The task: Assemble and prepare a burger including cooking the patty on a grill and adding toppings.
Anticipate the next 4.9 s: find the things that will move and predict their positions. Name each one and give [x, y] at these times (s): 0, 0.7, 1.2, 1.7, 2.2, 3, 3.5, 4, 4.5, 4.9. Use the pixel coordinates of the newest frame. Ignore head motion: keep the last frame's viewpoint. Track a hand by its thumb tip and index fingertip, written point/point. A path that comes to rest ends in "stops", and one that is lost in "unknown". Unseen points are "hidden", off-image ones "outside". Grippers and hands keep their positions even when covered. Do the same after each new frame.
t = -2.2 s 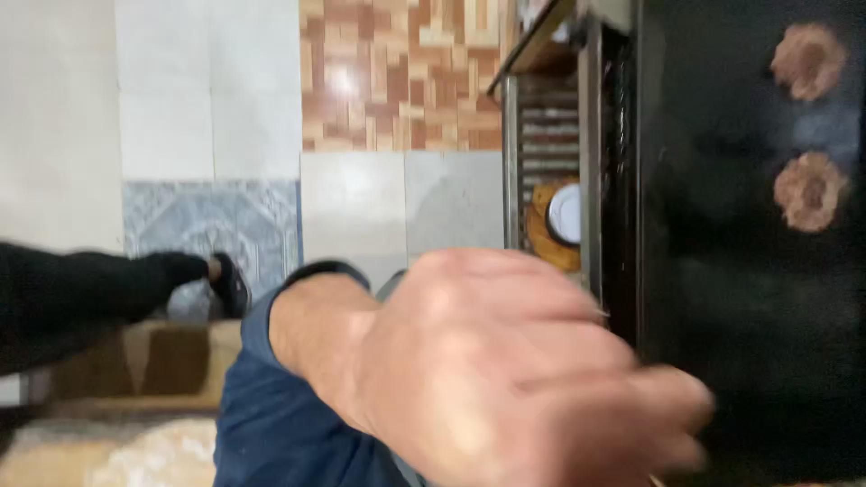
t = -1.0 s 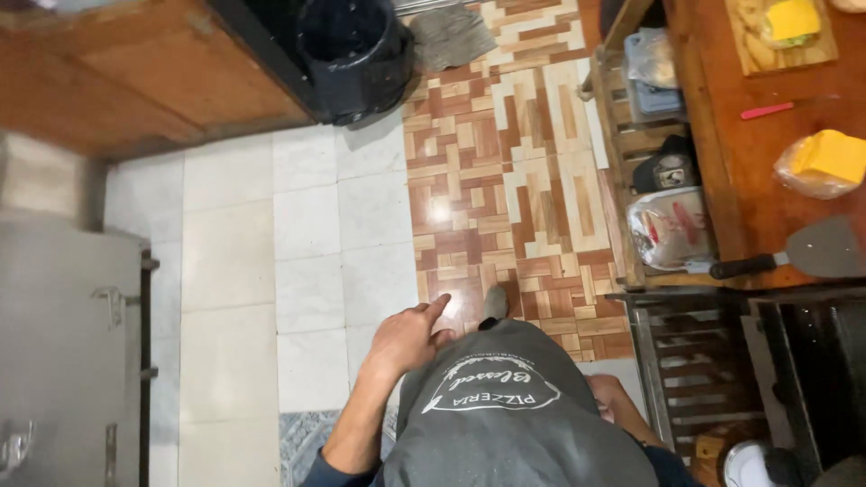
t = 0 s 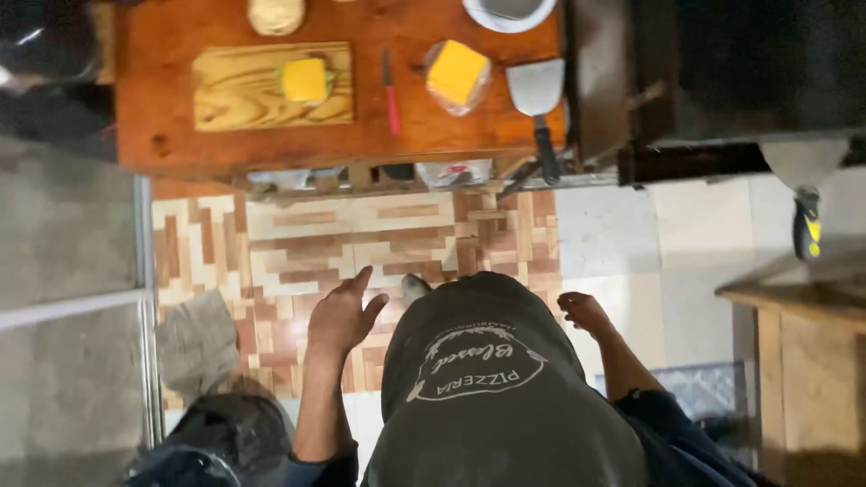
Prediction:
metal scraper with black and yellow handle: [805, 189] [805, 189] [805, 189] [805, 189] outside outside outside outside outside outside
left hand: [383, 297]/[367, 270] [452, 266]/[444, 244] [472, 260]/[459, 239] [479, 263]/[478, 251] [488, 247]/[473, 227] [497, 261]/[479, 239] [497, 259]/[478, 239] [494, 254]/[476, 234] [498, 252]/[481, 233] [500, 248]/[482, 227]
right hand: [559, 298]/[560, 297] [613, 296]/[611, 294] [622, 279]/[618, 280] [753, 254]/[788, 227] outside outside outside outside outside outside

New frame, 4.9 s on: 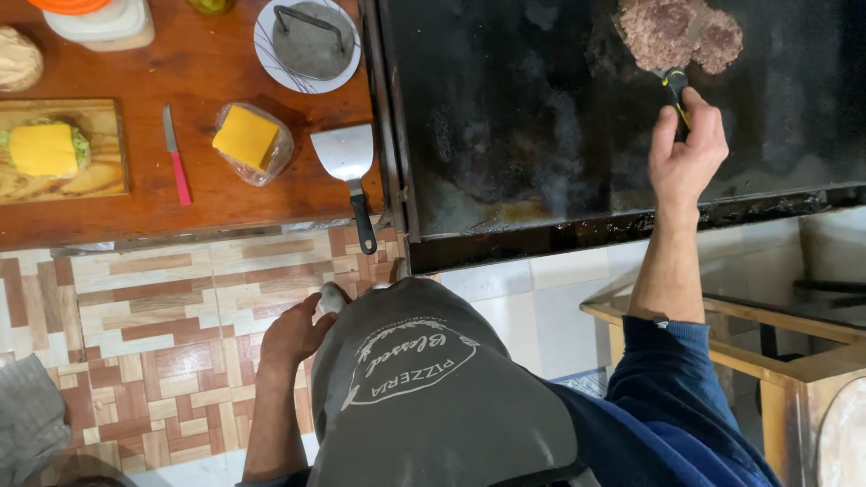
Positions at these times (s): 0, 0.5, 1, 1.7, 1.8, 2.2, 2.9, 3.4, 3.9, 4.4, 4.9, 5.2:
metal scraper with black and yellow handle: [673, 74] [663, 86] [403, 143] [188, 212] [185, 211] [194, 202] [191, 211] [197, 220] [282, 232] [436, 240] [661, 311] [692, 273]
beef patty: [658, 31] [631, 30] [330, 108] [95, 224] [91, 222] [110, 205] [120, 208] [125, 211] [138, 204] [168, 166] stops
left hand: [332, 318]/[318, 295] [330, 326]/[317, 310] [276, 375]/[260, 360] [130, 351]/[82, 339] [117, 321]/[57, 310] [120, 273]/[39, 253] [162, 216]/[64, 186] [172, 217]/[77, 181] [181, 218]/[89, 180] [233, 282]/[226, 272] [284, 283]/[277, 271] [302, 288]/[297, 273]
right hand: [670, 111]/[687, 93] [661, 125]/[675, 101] [395, 193]/[395, 169] [182, 239]/[175, 224] [178, 238]/[169, 223] [193, 228]/[179, 214] [199, 233]/[178, 216] [209, 242]/[191, 224] [296, 256]/[288, 238] [437, 276]/[450, 262] [652, 335]/[668, 333] [684, 300]/[697, 295]

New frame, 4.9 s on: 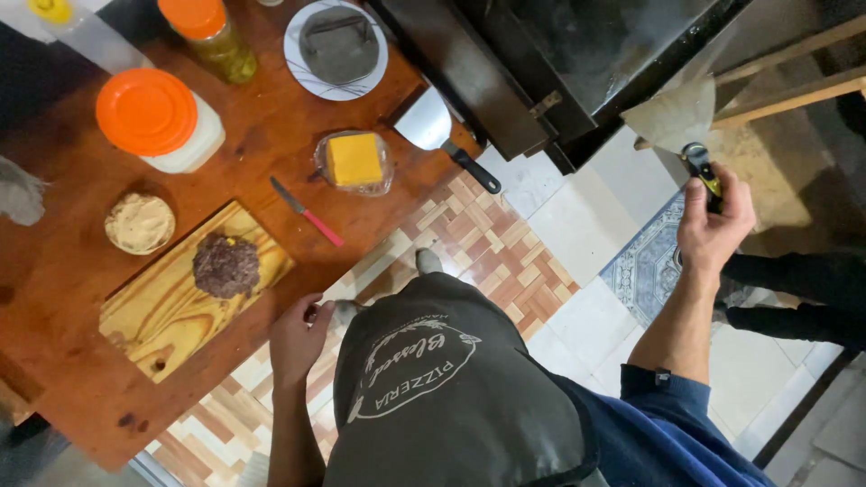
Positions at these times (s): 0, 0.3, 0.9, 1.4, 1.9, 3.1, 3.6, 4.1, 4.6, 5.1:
metal scraper with black and yellow handle: [690, 146] [729, 71] outside hidden hidden [613, 154] [571, 175] stops
glass pickle jar: [219, 47] [219, 47] [219, 47] [219, 47] [219, 47] [219, 47] [219, 47] [219, 47] [261, 45] [268, 70]
small orange jar lid: [192, 12] [192, 12] [192, 12] [192, 12] [192, 12] hidden hidden hidden outside hidden
left hand: [330, 305]/[319, 299] [348, 302]/[338, 292] [379, 289]/[361, 288] [394, 298]/[375, 302] [380, 298]/[361, 301] [362, 328]/[344, 321] [357, 356]/[338, 347] [305, 385]/[304, 375] [285, 418]/[267, 409] [254, 382]/[242, 375]
right hand: [692, 174]/[707, 164] [710, 122]/[722, 110] outside outside outside [627, 185]/[638, 164] [690, 168]/[653, 146] [441, 233]/[445, 233] [234, 35]/outside [373, 139]/[370, 129]

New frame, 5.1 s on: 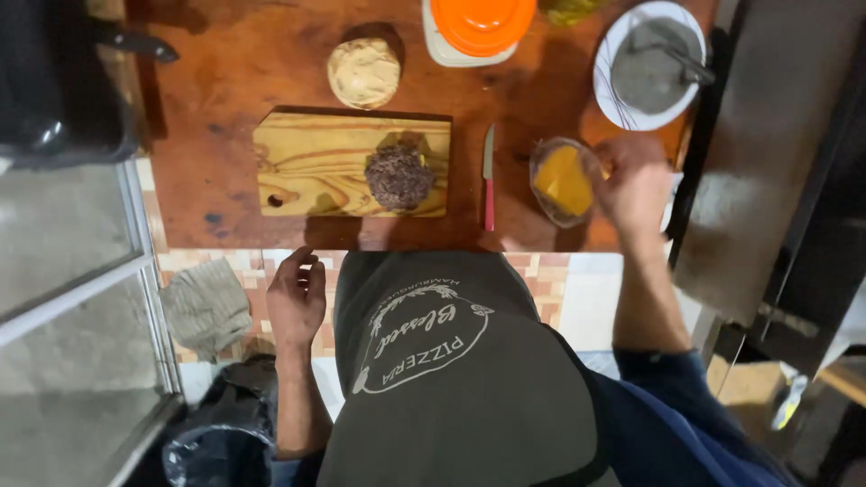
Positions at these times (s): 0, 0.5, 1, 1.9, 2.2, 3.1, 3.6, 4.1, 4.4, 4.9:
yellow cheese slice: [560, 179] [560, 179] [566, 189] [393, 220] [404, 209] [398, 208] stops
yellow cheese slice: hidden hidden hidden [565, 212] [565, 212] [565, 212] [565, 212] [561, 195] [564, 194] [571, 208]
left hand: [319, 267]/[311, 250] [342, 250]/[341, 233] [352, 260]/[348, 241] [389, 217]/[379, 214] [395, 211]/[381, 204] [388, 209]/[368, 208] [373, 232]/[367, 231] [371, 229]/[364, 231] [367, 234]/[357, 235] [366, 236]/[354, 233]
right hand: [591, 157]/[599, 147] [568, 213]/[582, 206] [560, 211]/[567, 209] [415, 216]/[413, 213] [427, 199]/[426, 195] [471, 222]/[479, 218] [546, 218]/[563, 200] [569, 192]/[580, 167] [579, 181]/[585, 165] [589, 209]/[597, 204]

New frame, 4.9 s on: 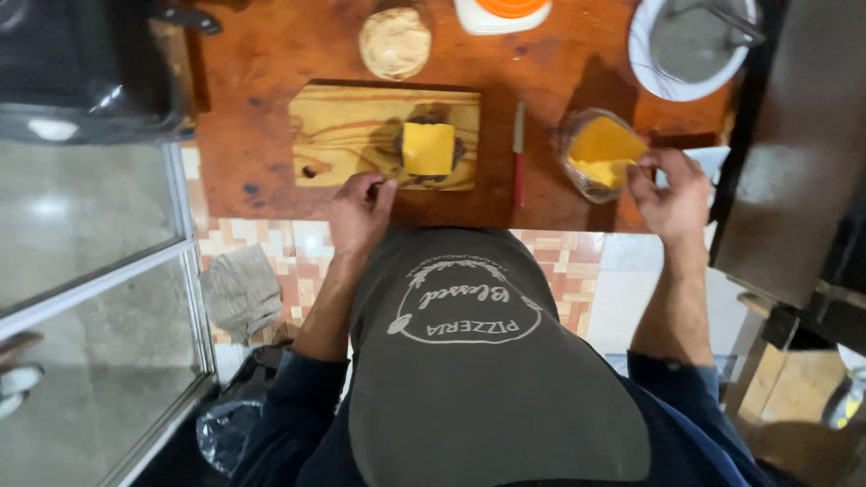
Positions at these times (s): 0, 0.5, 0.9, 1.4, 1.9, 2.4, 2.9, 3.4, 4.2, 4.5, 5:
yellow cheese slice: [608, 164] [447, 179] [437, 166] [450, 153] [427, 164] stops
glass pickle jar: hidden hidden outside outside outside [561, 83] [488, 217] [476, 255] [362, 222] [324, 197] [322, 173]
small orange jar lid: hidden hidden hidden hidden outside [597, 63] [495, 215] [502, 270] [571, 77] stops
left hand: [396, 183]/[384, 180] [432, 183]/[425, 167] [426, 167]/[419, 161] [447, 163]/[441, 149] [425, 169]/[407, 143] [527, 174]/[486, 101] [515, 238]/[488, 174] [501, 280]/[476, 207] [399, 230]/[339, 194] [365, 205]/[315, 167] [364, 178]/[306, 144]
right hand: [627, 169]/[635, 162] [462, 162]/[461, 154] [449, 144]/[451, 138] [496, 166]/[506, 158] outside [567, 101]/[601, 19] [473, 242]/[494, 174] [517, 287]/[472, 266] [446, 170]/[443, 164] [345, 202]/[335, 189] [347, 174]/[346, 171]

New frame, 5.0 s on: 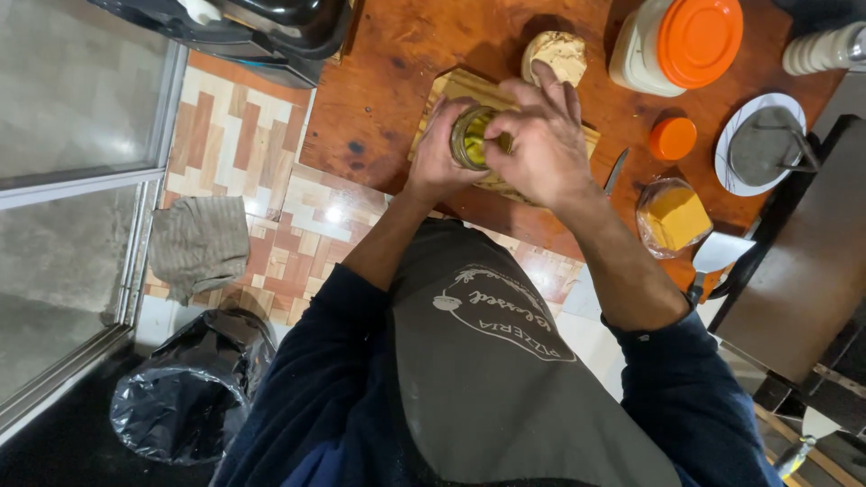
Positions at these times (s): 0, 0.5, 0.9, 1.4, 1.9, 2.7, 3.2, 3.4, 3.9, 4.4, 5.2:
green pickle slice: [476, 143] [499, 134] [496, 132] [485, 126] [492, 113] [577, 137] [554, 154] [553, 150] stops
green pickle slice: hidden hidden hidden [498, 124] [505, 122] [600, 156] [558, 154] [560, 153] [566, 156] [552, 151] [542, 173]
left hand: [495, 157]/[469, 106] [496, 173]/[461, 92] [482, 136]/[478, 102] [484, 137]/[470, 125] [480, 123]/[475, 111] [559, 149]/[556, 137] [541, 154]/[537, 146] [541, 147]/[538, 138] [541, 139]/[532, 132] [533, 162]/[531, 137] [529, 159]/[527, 140]
right hand: [496, 148]/[496, 145] [510, 135]/[510, 131] [507, 129]/[505, 124] [507, 126]/[512, 121] [510, 123]/[520, 109] [594, 161]/[608, 155] [567, 153]/[571, 150] [571, 151]/[580, 147] [565, 156]/[572, 148] [559, 153]/[561, 143] [547, 169]/[553, 167]

